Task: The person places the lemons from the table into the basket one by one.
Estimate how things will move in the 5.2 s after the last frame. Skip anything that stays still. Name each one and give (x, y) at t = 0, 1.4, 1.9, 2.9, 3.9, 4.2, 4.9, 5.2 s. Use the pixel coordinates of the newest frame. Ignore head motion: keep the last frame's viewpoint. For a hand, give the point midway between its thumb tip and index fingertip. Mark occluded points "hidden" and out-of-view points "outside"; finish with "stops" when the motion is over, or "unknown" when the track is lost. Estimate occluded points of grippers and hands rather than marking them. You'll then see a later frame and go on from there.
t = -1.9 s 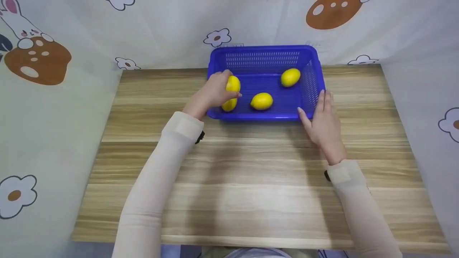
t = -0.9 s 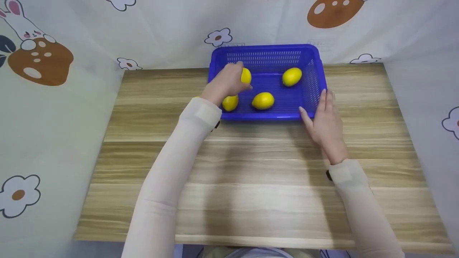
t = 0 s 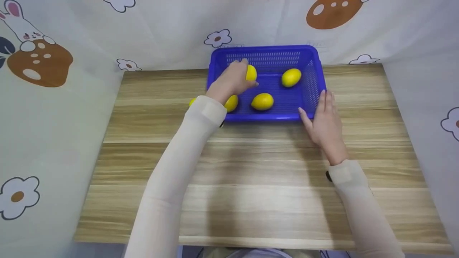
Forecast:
yellow lemon: (250, 74) (263, 81) stops
left hand: (249, 72) (243, 76) (236, 81) (220, 85) (205, 89) (201, 90) (195, 95) (194, 97)

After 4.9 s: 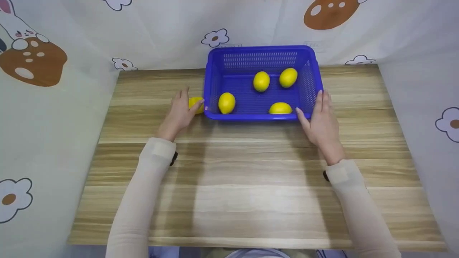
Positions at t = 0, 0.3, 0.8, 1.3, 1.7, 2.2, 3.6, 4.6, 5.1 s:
yellow lemon: (196, 105) (196, 105) (196, 105) (197, 104) (198, 104) (198, 104) (193, 100) (186, 93) (184, 88)
left hand: (192, 95) (192, 97) (193, 100) (196, 100) (198, 102) (198, 103) (193, 100) (187, 93) (186, 88)

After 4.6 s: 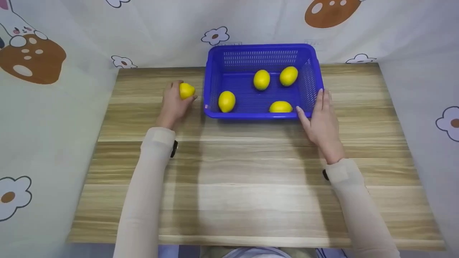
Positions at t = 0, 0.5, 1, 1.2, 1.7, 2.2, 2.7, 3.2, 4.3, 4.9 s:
yellow lemon: (186, 91) (184, 86) (185, 80) (185, 78) (191, 73) (198, 68) (203, 63) (213, 59) (236, 59) (241, 58)
left hand: (187, 91) (186, 86) (187, 80) (186, 79) (193, 74) (200, 67) (204, 62) (214, 59) (238, 59) (244, 57)

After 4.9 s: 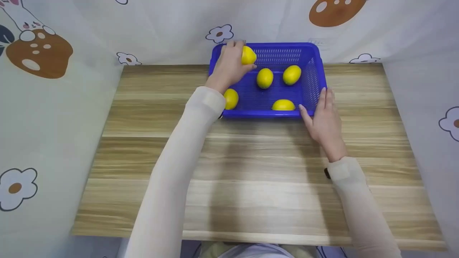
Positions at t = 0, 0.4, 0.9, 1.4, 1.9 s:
yellow lemon: (247, 55) (255, 93) stops
left hand: (248, 55) (253, 47) (249, 51) (242, 55) (238, 62)

